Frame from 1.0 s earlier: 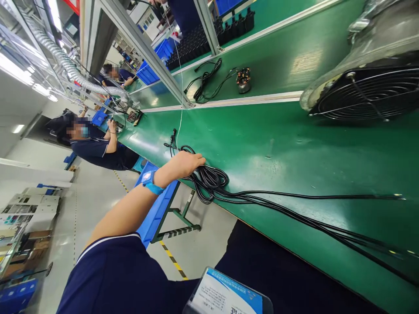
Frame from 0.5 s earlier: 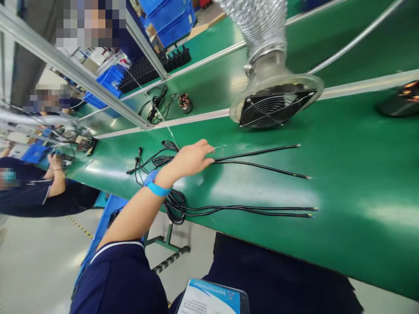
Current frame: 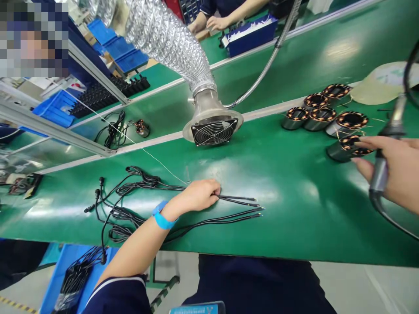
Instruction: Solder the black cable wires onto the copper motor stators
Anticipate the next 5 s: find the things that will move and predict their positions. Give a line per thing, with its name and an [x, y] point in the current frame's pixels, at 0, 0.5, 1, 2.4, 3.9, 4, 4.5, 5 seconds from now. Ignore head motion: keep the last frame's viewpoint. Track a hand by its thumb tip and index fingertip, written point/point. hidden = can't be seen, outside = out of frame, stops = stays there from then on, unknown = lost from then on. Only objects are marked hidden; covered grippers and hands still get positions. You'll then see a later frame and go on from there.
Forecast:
soldering iron with grey handle: [382, 161] [264, 186] [255, 182] [267, 188] [284, 191] stops
copper-wound motor stator: [346, 149] [238, 180] [237, 181] [242, 180] stops
left hand: [214, 196]/[215, 197] [216, 172]/[219, 176] [225, 174]/[226, 178] [221, 177]/[219, 176] [246, 187]/[244, 192] stops
right hand: [352, 154]/[359, 144] [258, 185]/[245, 180] [239, 187]/[235, 169] [255, 189]/[254, 176] [264, 192]/[265, 173] stops

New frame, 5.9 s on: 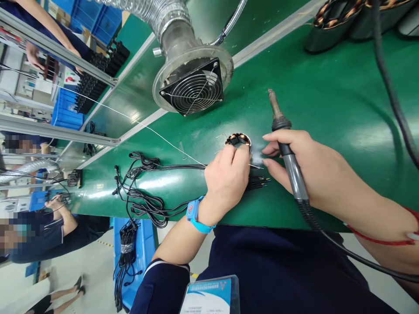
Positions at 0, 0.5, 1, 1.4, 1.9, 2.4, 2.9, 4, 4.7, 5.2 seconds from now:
soldering iron with grey handle: [289, 158] [273, 155] [253, 149] [254, 150] [287, 132] [264, 145] [259, 151] [285, 136] [279, 162] [278, 160]
copper-wound motor stator: [238, 144] [230, 149] [230, 149] [229, 149] [233, 144] [233, 144] [233, 144] [241, 143] stops
left hand: [248, 153]/[247, 151] [218, 161]/[219, 165] [222, 149]/[228, 151] [226, 148]/[226, 158] [232, 168]/[233, 169] [214, 165]/[219, 169] [210, 161]/[216, 155] [222, 144]/[222, 148] [223, 141]/[222, 146] [224, 139]/[223, 144]
right hand: [267, 161]/[264, 138] [249, 162]/[245, 138] [237, 158]/[231, 134] [236, 158]/[232, 135] [264, 141]/[254, 112] [232, 156]/[232, 127] [227, 158]/[228, 130] [251, 141]/[255, 111] [259, 165]/[265, 157] unknown

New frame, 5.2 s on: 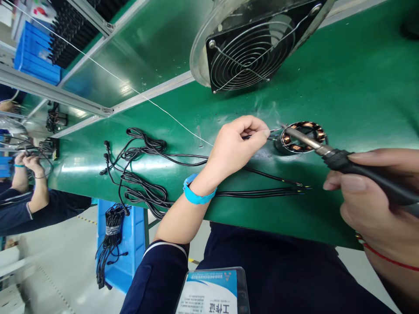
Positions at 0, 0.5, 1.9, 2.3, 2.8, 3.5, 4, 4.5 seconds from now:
soldering iron with grey handle: [366, 172] [366, 168] [358, 144] [344, 147] [387, 188] [374, 204] [379, 192] [354, 162]
thin silver solder wire: [162, 110] [162, 108] [155, 107] [158, 101] [157, 106] [164, 113] [164, 112] [162, 110]
left hand: [266, 130]/[266, 137] [267, 132]/[268, 137] [273, 142]/[274, 147] [276, 141]/[276, 143] [268, 148]/[271, 156] [268, 146]/[271, 155] stops

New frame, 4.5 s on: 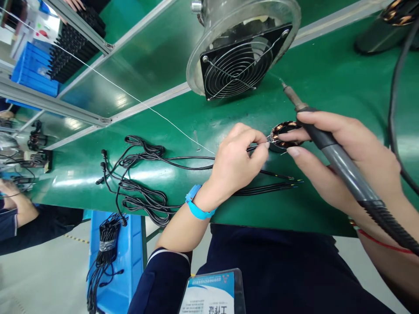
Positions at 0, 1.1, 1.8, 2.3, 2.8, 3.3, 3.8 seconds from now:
soldering iron with grey handle: [331, 150] [329, 152] [365, 161] [356, 154] [349, 148] [341, 143] [325, 142]
thin silver solder wire: [162, 116] [163, 105] [165, 115] [169, 124] [170, 123] [168, 122] [178, 104]
left hand: [261, 143]/[265, 150] [262, 144]/[267, 151] [260, 148]/[263, 152] [259, 149]/[263, 154] [260, 149]/[264, 154] [260, 147]/[264, 152] [272, 144]/[274, 145]
right hand: [289, 147]/[296, 113] [283, 152]/[291, 117] [326, 160]/[340, 126] unknown

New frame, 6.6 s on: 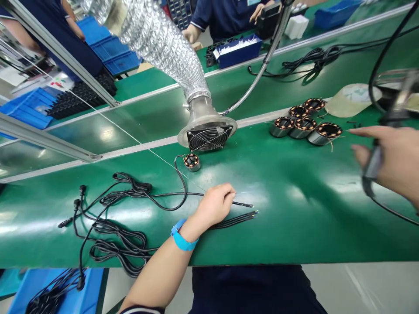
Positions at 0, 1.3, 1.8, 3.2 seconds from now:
soldering iron with grey handle: [381, 147] [254, 186] [251, 185] [273, 187]
copper-wound motor stator: [325, 134] [239, 189] [240, 188] [243, 181]
left hand: [232, 194]/[236, 200] [230, 180]/[224, 189] [235, 186]/[234, 193] [233, 194]/[231, 196]
right hand: [339, 147]/[340, 138] [237, 194]/[233, 177] [236, 195]/[231, 177] [248, 188]/[252, 168]

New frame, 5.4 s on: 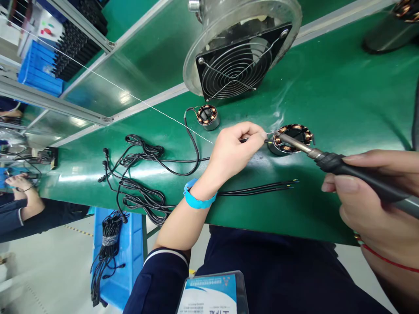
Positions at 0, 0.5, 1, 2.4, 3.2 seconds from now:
soldering iron with grey handle: [354, 173] [359, 163] [354, 172] [357, 147] [323, 145]
right hand: [318, 176]/[331, 160] [315, 169]/[332, 138] [333, 180]/[342, 160] [305, 142]/[312, 104] [280, 151]/[298, 112]

